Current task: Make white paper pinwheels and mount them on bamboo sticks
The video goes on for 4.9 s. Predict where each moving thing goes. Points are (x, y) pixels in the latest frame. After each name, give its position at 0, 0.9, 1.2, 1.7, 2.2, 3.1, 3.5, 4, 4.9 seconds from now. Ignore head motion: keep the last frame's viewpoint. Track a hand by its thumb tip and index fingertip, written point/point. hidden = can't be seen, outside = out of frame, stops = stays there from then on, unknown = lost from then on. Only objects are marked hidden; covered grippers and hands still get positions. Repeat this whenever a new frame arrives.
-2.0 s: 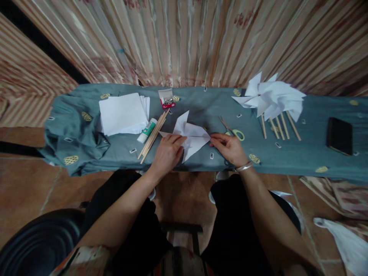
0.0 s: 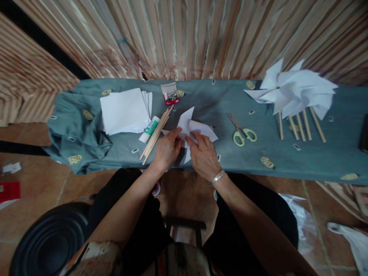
left hand: (180, 140)/(182, 130) (180, 141)/(181, 127) (181, 141)/(185, 134) (178, 145)/(181, 135) (182, 142)/(178, 124) (182, 143)/(177, 123) (184, 145)/(180, 126) (178, 147)/(175, 126) (174, 143)/(179, 134)

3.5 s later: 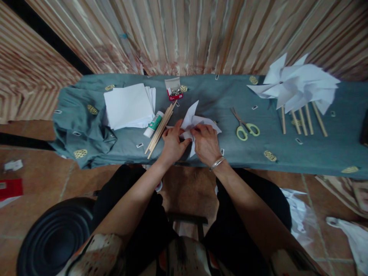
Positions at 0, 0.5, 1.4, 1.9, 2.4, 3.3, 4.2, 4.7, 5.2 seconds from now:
left hand: (188, 139)/(184, 121) (182, 141)/(179, 120) (179, 137)/(183, 128) (198, 157)/(201, 148) (180, 148)/(188, 145) (200, 153)/(201, 147) (196, 146)/(197, 146) (193, 146)/(196, 137) (191, 146)/(195, 141)
right hand: (195, 138)/(189, 132) (195, 137)/(189, 132) (196, 138)/(189, 132) (217, 129)/(216, 119) (214, 144)/(212, 138) (214, 147)/(204, 137) (205, 140)/(202, 136) (198, 134)/(197, 134) (196, 131)/(195, 134)

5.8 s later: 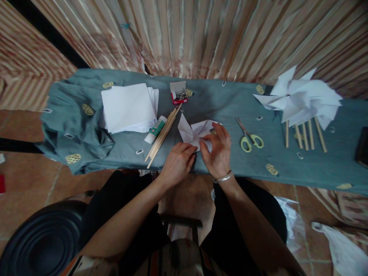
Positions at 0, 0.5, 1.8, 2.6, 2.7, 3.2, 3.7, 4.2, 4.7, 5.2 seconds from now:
left hand: (194, 155)/(198, 150) (194, 157)/(198, 150) (194, 157)/(198, 151) (178, 121)/(181, 114) (180, 121)/(184, 113) (182, 131)/(187, 128) (193, 140)/(196, 139) (192, 140)/(194, 140) stops
right hand: (202, 141)/(202, 140) (201, 144)/(196, 140) (200, 146)/(193, 139) (200, 151)/(194, 139) (199, 151)/(194, 139) (201, 147)/(192, 139) (199, 145)/(193, 138) (200, 147)/(194, 137) (202, 149)/(193, 137) (205, 149)/(195, 136)

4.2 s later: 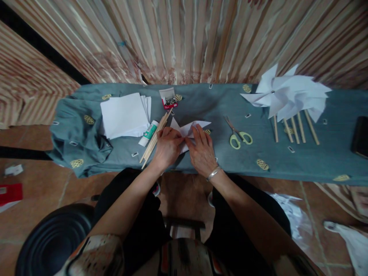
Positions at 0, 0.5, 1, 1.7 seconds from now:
left hand: (183, 141)/(185, 141) (183, 142)/(185, 144) (183, 143)/(185, 144) (188, 148)/(185, 138)

